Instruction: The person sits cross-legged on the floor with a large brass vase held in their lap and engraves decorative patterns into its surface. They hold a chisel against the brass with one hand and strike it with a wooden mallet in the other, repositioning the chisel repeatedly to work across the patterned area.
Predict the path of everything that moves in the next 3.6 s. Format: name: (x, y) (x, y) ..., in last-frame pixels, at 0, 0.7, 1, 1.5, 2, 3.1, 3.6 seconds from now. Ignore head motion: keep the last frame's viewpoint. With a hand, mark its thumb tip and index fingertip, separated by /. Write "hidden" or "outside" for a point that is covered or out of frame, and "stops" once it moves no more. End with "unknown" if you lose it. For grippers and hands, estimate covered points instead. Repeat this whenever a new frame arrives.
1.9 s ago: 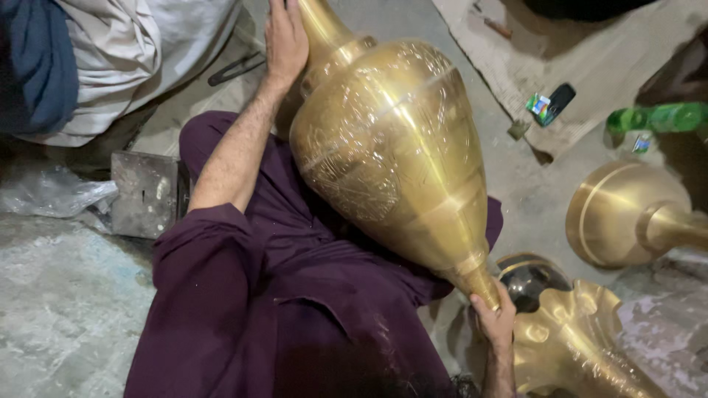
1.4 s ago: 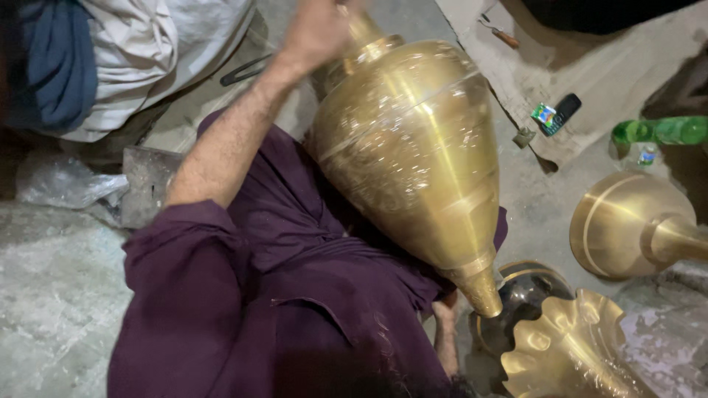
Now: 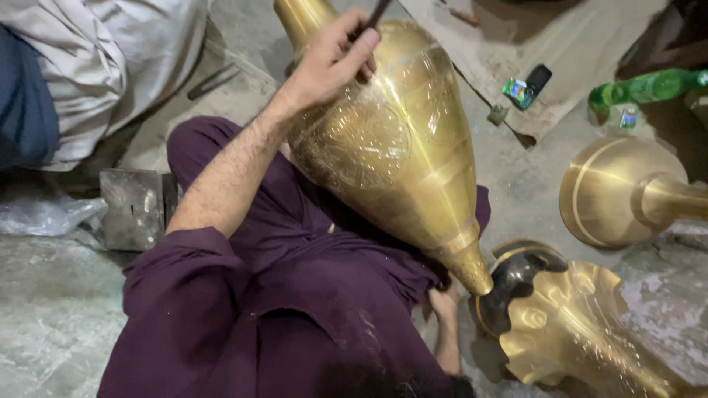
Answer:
large engraved brass vase: (387, 135) (399, 138) (406, 140) (382, 136) (367, 141) (358, 160) (348, 169)
small dark metal chisel: (374, 22) (463, 55) (454, 48) (365, 5) (302, 28) (296, 53) (276, 42)
flat wooden mallet stick: hidden (527, 164) (544, 156) (484, 116) (468, 120) (466, 174) (467, 157)
left hand: (374, 42)/(377, 42) (467, 71)/(466, 70) (455, 61)/(461, 59) (381, 7)/(385, 4) (321, 22)/(326, 14) (303, 60)/(304, 53) (285, 51)/(287, 45)
right hand: (421, 270)/(448, 250) (478, 217)/(499, 201) (492, 199)/(502, 178) (466, 150)/(460, 139) (450, 163)/(453, 144) (436, 220)/(452, 192) (450, 205)/(457, 177)

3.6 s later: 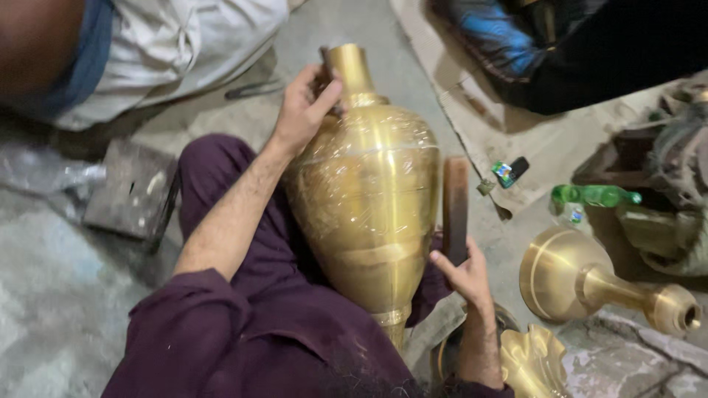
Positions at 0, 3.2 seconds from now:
large engraved brass vase: (365, 199) (383, 198)
small dark metal chisel: (331, 75) (332, 160)
left hand: (337, 84)/(338, 80) (340, 167)/(326, 151)

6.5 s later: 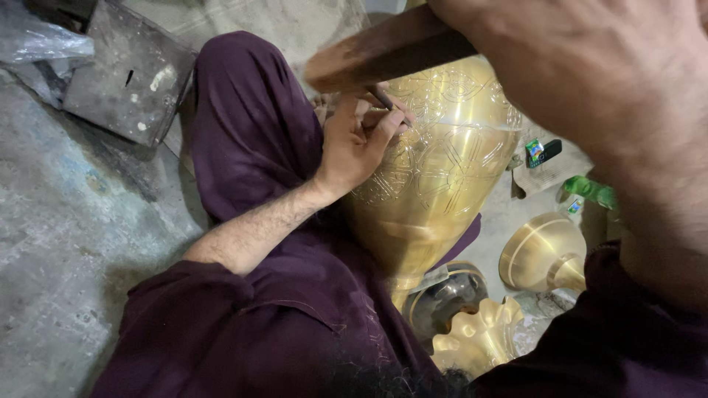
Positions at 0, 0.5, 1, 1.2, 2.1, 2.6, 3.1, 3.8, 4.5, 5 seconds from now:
small dark metal chisel: (391, 105) (391, 97) (398, 91) (400, 90) (380, 103) (381, 105) (350, 82) (331, 88) (319, 106) (325, 111)
flat wooden mallet stick: hidden hidden (434, 2) (440, 28) (428, 20) (422, 20) (415, 19) (527, 224) (477, 394) (535, 296)
left hand: (394, 115)/(384, 92) (396, 115)/(391, 81) (403, 115)/(399, 77) (403, 114)/(400, 76) (388, 119)/(378, 88) (391, 123)/(380, 94) (353, 89)/(351, 68) (345, 104)/(332, 76) (334, 121)/(322, 90) (336, 129)/(328, 96)

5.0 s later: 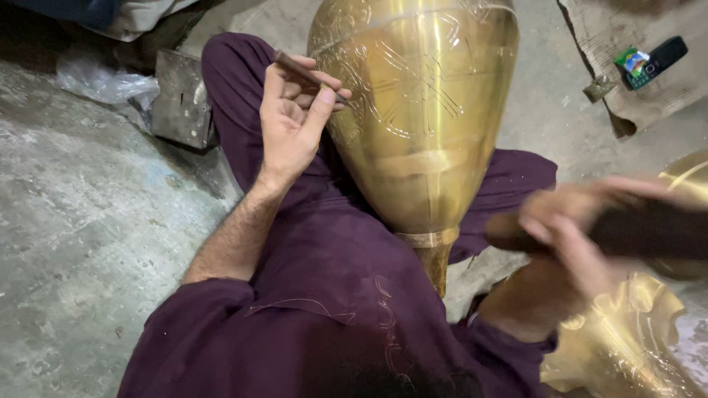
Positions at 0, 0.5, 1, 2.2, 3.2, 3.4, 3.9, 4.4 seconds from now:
small dark metal chisel: (313, 80) (401, 71) (435, 77) (446, 82) (467, 103) (467, 107) (466, 113) (463, 106)
flat wooden mallet stick: (619, 230) (573, 185) (550, 120) (524, 82) (538, 124) (544, 134) (539, 128) (569, 111)
left hand: (329, 94)/(312, 65) (403, 100)/(409, 59) (427, 101)/(442, 49) (428, 102)/(455, 62) (441, 120)/(485, 90) (441, 123)/(486, 96) (440, 127)/(481, 104) (439, 123)/(480, 97)
right hand: (561, 240)/(589, 197) (498, 213)/(522, 193) (522, 198)/(583, 145) (554, 157)/(596, 83) (518, 196)/(573, 160) (518, 205)/(576, 170) (510, 200)/(572, 168) (507, 192)/(563, 158)

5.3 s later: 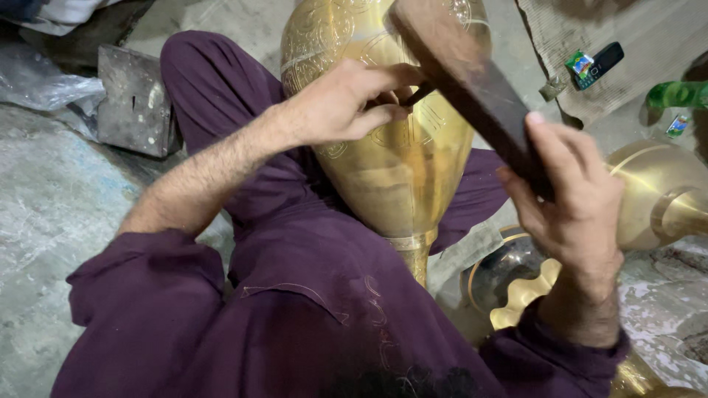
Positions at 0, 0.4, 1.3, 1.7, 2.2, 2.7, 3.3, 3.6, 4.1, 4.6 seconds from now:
small dark metal chisel: (417, 96) (411, 79) (386, 86) (380, 95) (383, 102) (380, 97) (387, 100) (394, 94) (413, 102) (428, 112)
flat wooden mallet stick: (476, 94) (503, 66) (448, 54) (453, 46) (412, 75) (394, 58) (407, 65) (441, 48) (446, 79) (504, 100)
left hand: (400, 115)/(425, 80) (397, 104)/(414, 65) (387, 113)/(382, 71) (385, 118)/(379, 81) (387, 118)/(385, 82) (386, 117)/(382, 84) (390, 119)/(386, 83) (391, 118)/(393, 76) (396, 120)/(416, 84) (404, 129)/(435, 99)
right hand: (502, 171)/(533, 119) (505, 150)/(530, 81) (499, 130)/(496, 59) (496, 118)/(502, 43) (491, 131)/(484, 58) (472, 123)/(448, 50) (474, 121)/(460, 53) (481, 131)/(481, 53) (502, 152)/(527, 96) (499, 175)/(548, 144)

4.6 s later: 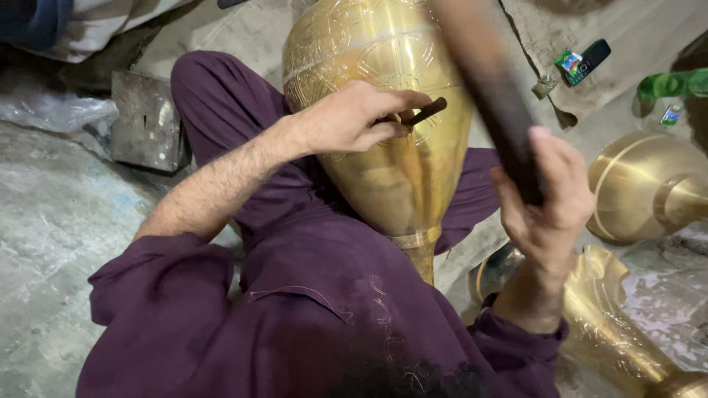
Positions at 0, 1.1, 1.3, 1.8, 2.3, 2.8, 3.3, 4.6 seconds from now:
small dark metal chisel: (424, 114) (418, 126) (422, 128) (428, 142) (425, 159) (429, 135) (427, 152) (404, 107)
flat wooden mallet stick: (496, 97) (557, 125) (523, 120) (541, 157) (493, 193) (527, 203) (546, 212) (537, 79)
left hand: (402, 131)/(430, 101) (401, 143)/(429, 114) (401, 141)/(434, 115) (402, 150)/(438, 136) (397, 160)/(438, 159) (401, 149)/(443, 136) (399, 159)/(440, 153) (392, 127)/(407, 89)
right hand: (496, 170)/(541, 136) (484, 189)/(530, 163) (496, 177)/(530, 160) (467, 195)/(502, 181) (450, 208)/(478, 203) (457, 205)/(478, 196) (468, 194)/(483, 197) (546, 120)/(574, 100)

